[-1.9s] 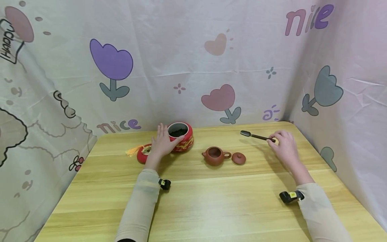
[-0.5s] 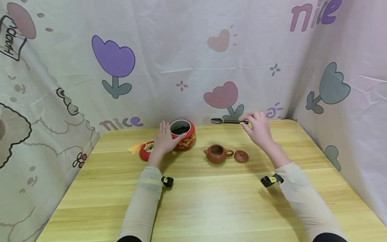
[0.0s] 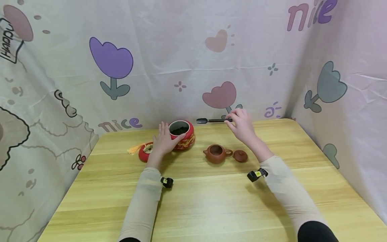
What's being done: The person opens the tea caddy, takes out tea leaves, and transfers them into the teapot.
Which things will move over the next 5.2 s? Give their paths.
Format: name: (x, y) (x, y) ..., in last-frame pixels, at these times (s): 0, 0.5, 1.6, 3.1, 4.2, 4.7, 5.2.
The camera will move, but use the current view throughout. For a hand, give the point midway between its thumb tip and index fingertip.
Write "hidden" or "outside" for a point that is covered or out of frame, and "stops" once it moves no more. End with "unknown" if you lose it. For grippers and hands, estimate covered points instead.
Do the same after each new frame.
dark wooden tea scoop: (215, 120) (202, 120) (189, 124) (186, 129) (191, 127) (193, 127) (195, 125)
right hand: (223, 120) (209, 120) (191, 121) (184, 129) (194, 126) (196, 126) (199, 125)

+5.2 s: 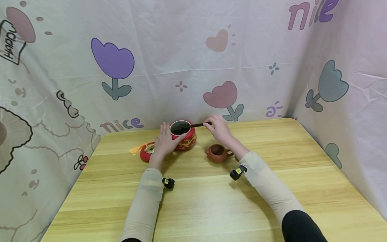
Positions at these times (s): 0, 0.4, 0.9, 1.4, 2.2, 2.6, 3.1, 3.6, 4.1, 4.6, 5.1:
dark wooden tea scoop: (197, 125) (201, 124) (209, 126) (218, 130) (231, 141) (232, 146) stops
right hand: (200, 124) (205, 124) (214, 125) (224, 130) (239, 141) (240, 147) (239, 148) (238, 148) (238, 148) stops

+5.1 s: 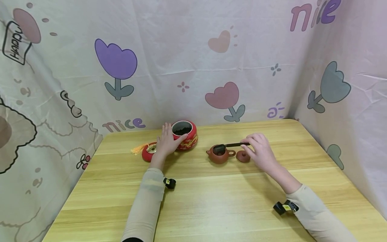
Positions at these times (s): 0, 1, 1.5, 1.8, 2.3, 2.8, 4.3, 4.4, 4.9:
dark wooden tea scoop: (233, 145) (227, 136) (223, 129) (218, 125) (207, 122) (199, 124) (188, 129) stops
right hand: (239, 145) (234, 136) (229, 129) (224, 125) (211, 122) (202, 122) (185, 129) (186, 129) (189, 127)

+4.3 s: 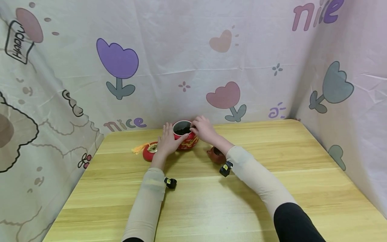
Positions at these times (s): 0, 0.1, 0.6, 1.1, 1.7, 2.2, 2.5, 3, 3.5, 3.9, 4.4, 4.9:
dark wooden tea scoop: (189, 128) (189, 128) (191, 128) (194, 126) (198, 125) (200, 124) (202, 122) (207, 122) (216, 125) (224, 130) (234, 137) (240, 144)
right hand: (186, 129) (187, 129) (190, 127) (196, 124) (201, 122) (203, 121) (205, 120) (212, 119) (221, 123) (231, 128) (242, 135) (248, 143)

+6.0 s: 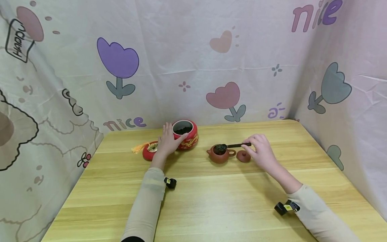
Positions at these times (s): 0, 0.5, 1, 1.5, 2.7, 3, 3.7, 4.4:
dark wooden tea scoop: (234, 146) (235, 145) (240, 144) (247, 139) (257, 134) (258, 136) (260, 140) (261, 143)
right hand: (240, 146) (240, 146) (244, 145) (251, 140) (260, 135) (261, 136) (265, 144) (266, 148)

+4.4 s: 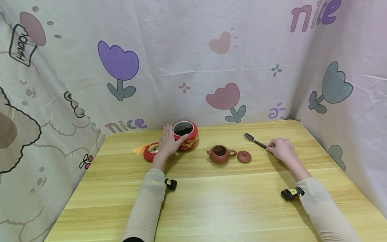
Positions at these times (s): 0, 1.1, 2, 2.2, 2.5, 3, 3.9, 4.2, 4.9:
brown clay teapot lid: (244, 157) (244, 157) (244, 157) (244, 157) (244, 157) (244, 156) (241, 147) (234, 146) (223, 147)
right hand: (266, 149) (265, 142) (245, 150) (244, 153) (243, 155) (243, 155) (240, 146) (233, 145) (221, 146)

